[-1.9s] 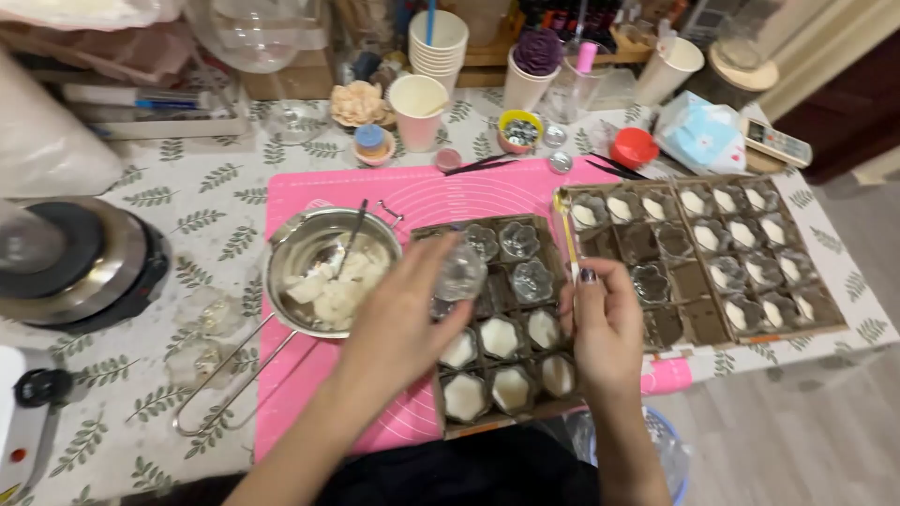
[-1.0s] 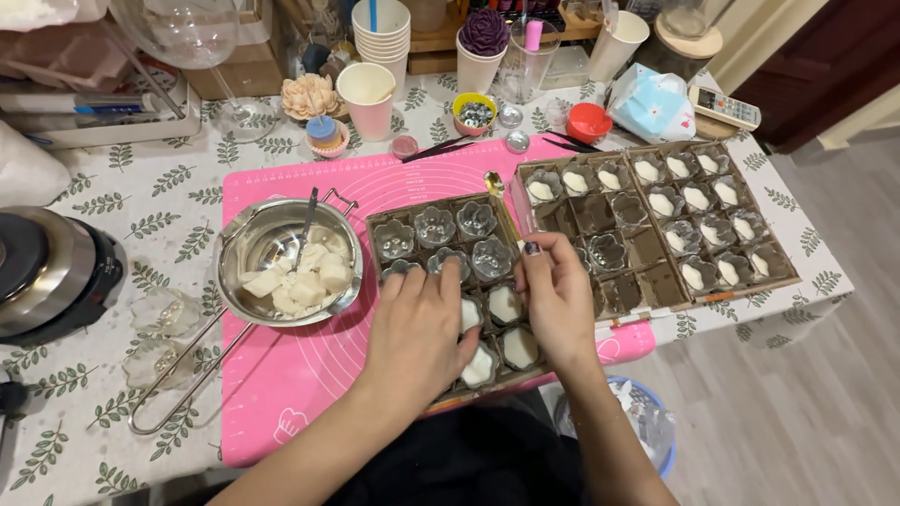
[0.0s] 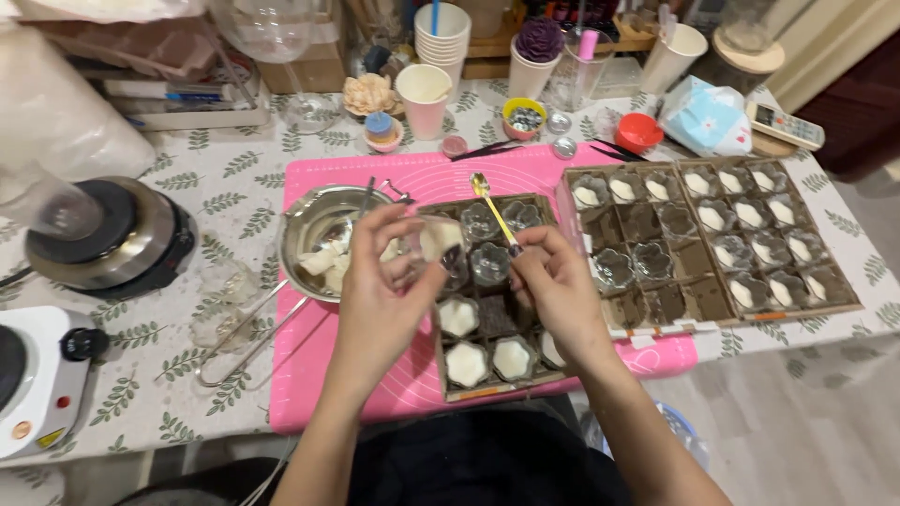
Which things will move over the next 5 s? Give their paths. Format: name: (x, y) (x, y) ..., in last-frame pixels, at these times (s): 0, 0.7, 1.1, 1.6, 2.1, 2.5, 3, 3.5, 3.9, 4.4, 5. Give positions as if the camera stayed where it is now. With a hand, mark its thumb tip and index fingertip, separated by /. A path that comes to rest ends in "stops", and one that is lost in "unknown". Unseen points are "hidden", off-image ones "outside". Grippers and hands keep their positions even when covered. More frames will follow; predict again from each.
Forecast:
small gold spoon: (498, 218) (453, 256) (387, 264) (377, 243) (367, 239) (362, 238) (369, 216) (378, 221) (372, 224) (365, 228) (357, 233)
flower-shaped glass cup: (435, 245) (337, 257) (359, 270) (358, 263) (343, 269) (332, 264) (338, 235) (351, 237) (315, 234) (325, 248) (340, 263)
left hand: (444, 271)/(407, 212) (372, 262)/(342, 234) (374, 266)/(344, 235) (379, 276)/(343, 235) (370, 267)/(338, 237) (363, 261)/(333, 236) (366, 238)/(331, 208) (366, 236)/(341, 214) (348, 241)/(317, 214) (353, 262)/(320, 225) (372, 278)/(345, 231)
right hand: (517, 256)/(514, 245) (448, 258)/(435, 236) (427, 315)/(422, 293) (394, 253)/(402, 253) (391, 237)/(396, 239) (386, 237)/(381, 241) (387, 219)/(392, 225) (394, 226)/(406, 238) (390, 257)/(404, 252) (395, 267)/(394, 256) (382, 228)/(390, 233)

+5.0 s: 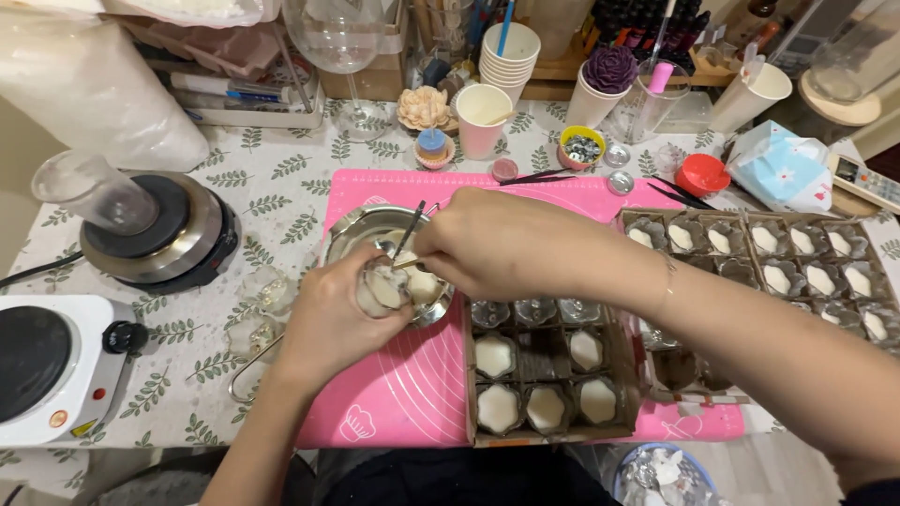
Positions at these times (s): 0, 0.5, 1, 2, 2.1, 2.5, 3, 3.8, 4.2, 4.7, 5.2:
small gold spoon: (408, 264) (404, 254) (397, 244) (418, 264) (417, 257) (402, 270) (401, 260) (399, 255) (431, 253) (422, 262) (412, 272)
flower-shaped glass cup: (382, 287) (356, 264) (354, 238) (363, 252) (359, 253) (367, 257) (370, 268) (356, 273) (351, 251) (344, 258) (360, 266)
left hand: (414, 307)/(391, 256) (386, 268)/(364, 248) (387, 256)/(359, 220) (359, 286)/(361, 214) (370, 283)/(354, 226) (396, 270)/(367, 236) (397, 284)/(363, 246) (392, 291)/(364, 246) (340, 270)/(333, 240) (369, 283)/(343, 225) (389, 281)/(362, 244)
right hand: (434, 263)/(441, 267) (418, 257)/(424, 259) (420, 260)/(414, 255) (466, 296)/(439, 248) (458, 297)/(439, 248) (442, 317)/(427, 270) (445, 283)/(435, 270) (430, 261)/(411, 257) (459, 268)/(447, 253) (482, 336)/(483, 318) (438, 309)/(441, 292)

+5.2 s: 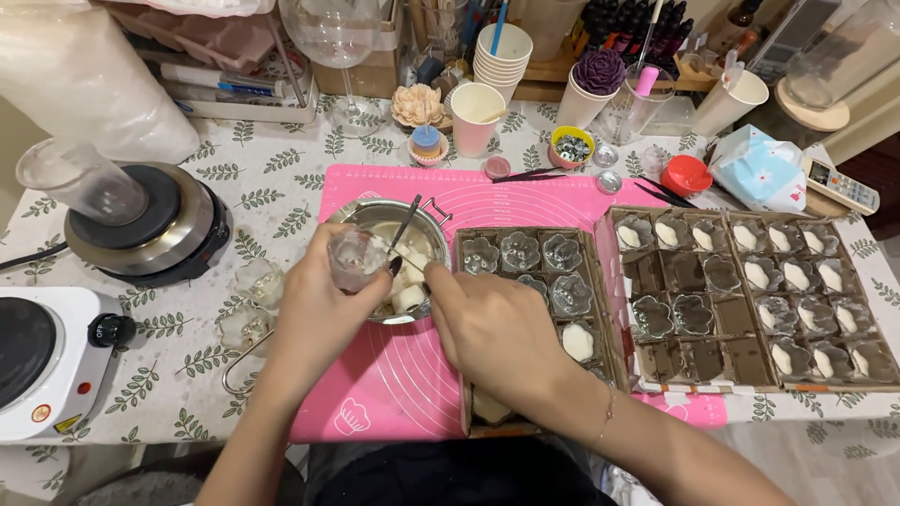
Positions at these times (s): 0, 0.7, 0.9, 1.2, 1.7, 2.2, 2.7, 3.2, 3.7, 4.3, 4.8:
small gold spoon: (411, 263) (404, 269) (400, 268) (422, 252) (414, 269) (405, 284) (397, 282) (410, 271) (415, 266) (402, 269) (419, 245)
flower-shaped glass cup: (357, 257) (368, 263) (366, 271) (342, 245) (334, 249) (362, 269) (363, 275) (361, 257) (366, 259) (367, 257) (367, 238)
left hand: (386, 272)/(360, 236) (389, 282)/(366, 241) (389, 296)/(368, 245) (352, 262)/(330, 217) (347, 270)/(322, 215) (382, 280)/(349, 242) (381, 285)/(355, 247) (389, 274)/(344, 228) (387, 266)/(339, 232) (381, 266)/(346, 222) (373, 261)/(355, 207)
right hand: (436, 299)/(439, 282) (447, 306)/(440, 279) (433, 297)/(437, 285) (451, 278)/(452, 263) (461, 319)/(465, 305) (426, 309)/(438, 305) (434, 311)/(437, 304) (432, 305)/(447, 304) (435, 303)/(449, 301) (425, 300)/(434, 290) (444, 272)/(448, 263)

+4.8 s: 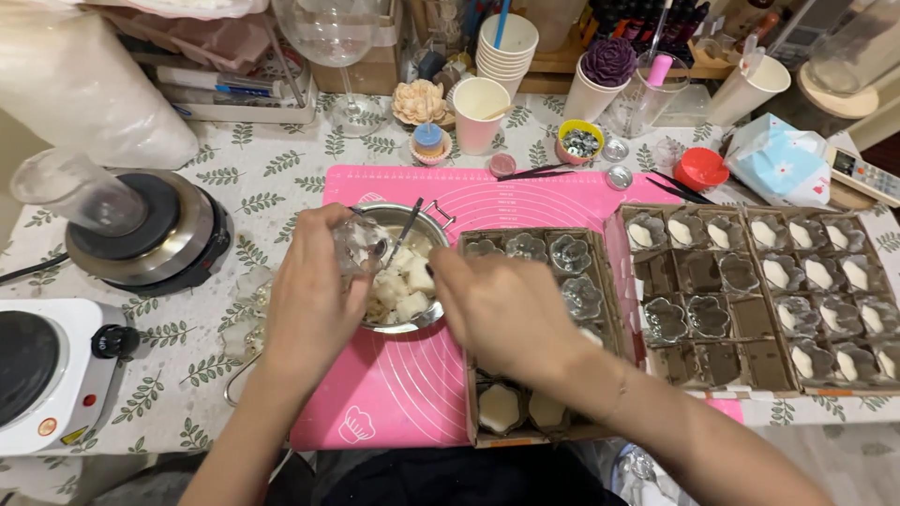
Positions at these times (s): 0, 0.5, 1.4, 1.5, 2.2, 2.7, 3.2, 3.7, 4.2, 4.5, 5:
small gold spoon: (413, 253) (396, 267) hidden hidden (395, 268) (398, 270) (382, 258) hidden hidden hidden hidden
flower-shaped glass cup: (360, 246) (351, 258) (357, 260) (362, 270) (354, 261) (354, 254) (357, 257) (312, 257) (314, 268) (308, 286) (325, 289)
left hand: (368, 269)/(346, 215) (372, 266)/(334, 224) (377, 271)/(334, 229) (379, 280)/(343, 234) (369, 278)/(354, 226) (322, 278)/(363, 232) (333, 278)/(364, 230) (293, 279)/(300, 224) (339, 290)/(294, 244) (338, 304)/(293, 259) (366, 307)/(311, 265)
right hand: (440, 281)/(444, 271) (417, 295)/(422, 292) (420, 298)/(437, 297) (425, 292)/(443, 296) (413, 289)/(438, 298) (433, 286)/(447, 280) (416, 279)/(426, 264) (434, 349)/(436, 331) (449, 363)/(447, 332) (438, 370)/(436, 337) (465, 341)/(460, 321)

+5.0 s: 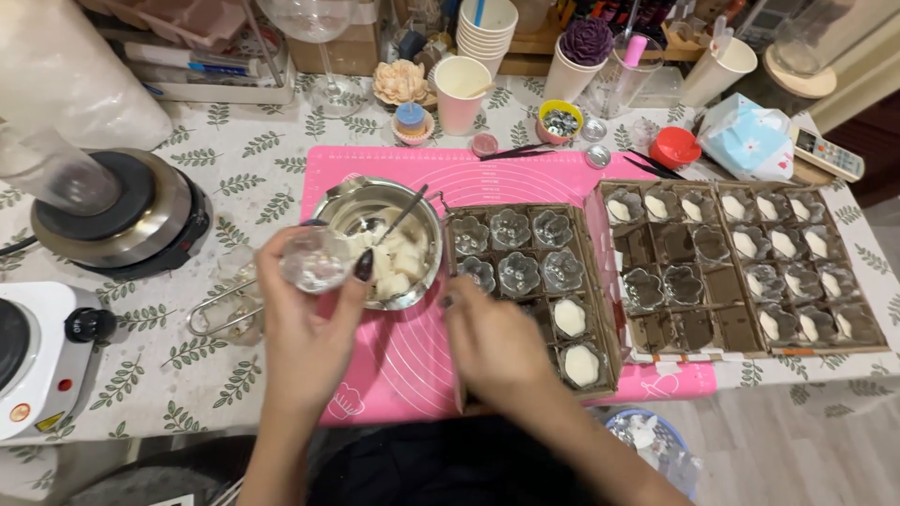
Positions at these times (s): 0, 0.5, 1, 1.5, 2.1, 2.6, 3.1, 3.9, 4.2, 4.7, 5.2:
small gold spoon: hidden (627, 264) (667, 270) (690, 287) (637, 263) (507, 184) (453, 253) (423, 258) (421, 255) (423, 253) (417, 248)
flower-shaped glass cup: (316, 259) (534, 322) stops
flower-shaped glass cup: (568, 316) (568, 316) (568, 316) (574, 311) (554, 252) (377, 232) (398, 254) (396, 260) (387, 266) (388, 274) (378, 261)
left hand: (358, 273)/(302, 231) (546, 342)/(529, 283) (565, 330)/(605, 261) (570, 326)/(621, 261) (554, 291)/(559, 202) (415, 236)/(395, 197) (418, 256)/(385, 219) (414, 257)/(376, 226) (407, 265)/(376, 229) (416, 277)/(389, 244) (405, 261)/(376, 233)
right hand: (456, 309)/(450, 290) (633, 302)/(619, 300) (667, 317)/(652, 310) (690, 335)/(676, 322) (650, 287)/(642, 275) (531, 242)/(524, 226) (481, 292)/(480, 274) (452, 285)/(462, 283) (447, 261)/(454, 267) (450, 257)/(443, 258) (441, 259)/(441, 262)

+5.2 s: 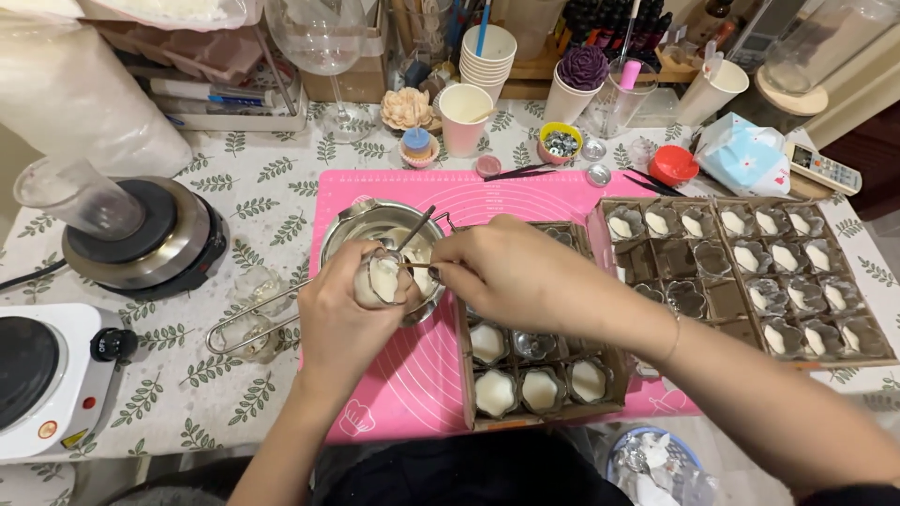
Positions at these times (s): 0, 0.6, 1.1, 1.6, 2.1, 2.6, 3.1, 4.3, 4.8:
small gold spoon: (419, 264) (426, 251) (411, 256) (409, 251) (407, 240) (423, 241) (408, 226) (395, 261) (405, 254)
flower-shaped glass cup: (381, 278) (382, 257) (363, 258) (377, 271) (353, 239) (336, 231) (347, 250) (359, 265) (370, 259)
left hand: (408, 277)/(380, 251) (412, 265)/(384, 239) (398, 270)/(372, 234) (412, 291)/(395, 249) (380, 262)/(361, 223) (349, 259)/(328, 216) (377, 286)/(371, 232) (384, 283)/(358, 236) (394, 274)/(366, 231)
right hand: (441, 275)/(442, 278) (444, 261)/(449, 268) (446, 290)/(450, 281) (452, 260)/(453, 254) (428, 245)/(422, 248) (444, 250)/(446, 243) (451, 255)/(435, 223) (450, 299)/(421, 253) (448, 292)/(426, 249)

